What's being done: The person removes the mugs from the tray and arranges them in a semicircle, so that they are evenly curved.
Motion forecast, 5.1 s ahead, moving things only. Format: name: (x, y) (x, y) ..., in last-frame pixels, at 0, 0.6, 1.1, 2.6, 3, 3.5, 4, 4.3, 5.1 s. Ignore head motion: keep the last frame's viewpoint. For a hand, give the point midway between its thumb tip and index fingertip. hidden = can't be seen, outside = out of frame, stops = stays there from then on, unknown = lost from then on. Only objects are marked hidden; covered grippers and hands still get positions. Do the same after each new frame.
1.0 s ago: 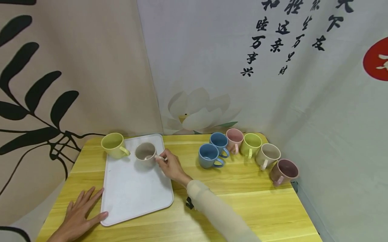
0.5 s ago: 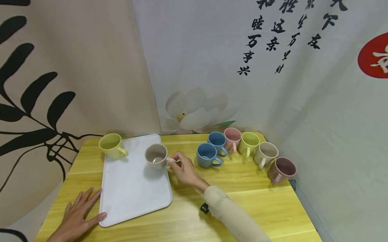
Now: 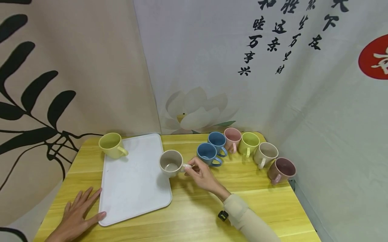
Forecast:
beige mug: (172, 163) (192, 169) (200, 171) (203, 172) stops
right hand: (182, 168) (201, 174) (209, 175) (212, 174) (213, 173) (217, 167) (214, 160) (201, 156) (147, 157)

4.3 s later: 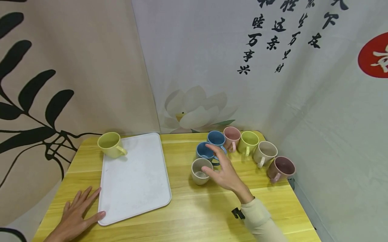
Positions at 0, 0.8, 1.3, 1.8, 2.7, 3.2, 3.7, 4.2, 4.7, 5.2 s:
yellow-green mug: (110, 145) (110, 145) (110, 145) (110, 145) (110, 145) (113, 146) (119, 151) (127, 155) (143, 164) (165, 178)
right hand: (200, 156) (146, 156) (129, 153) (128, 149) (116, 155) (116, 156) (125, 156) (135, 160) (154, 170) (176, 183)

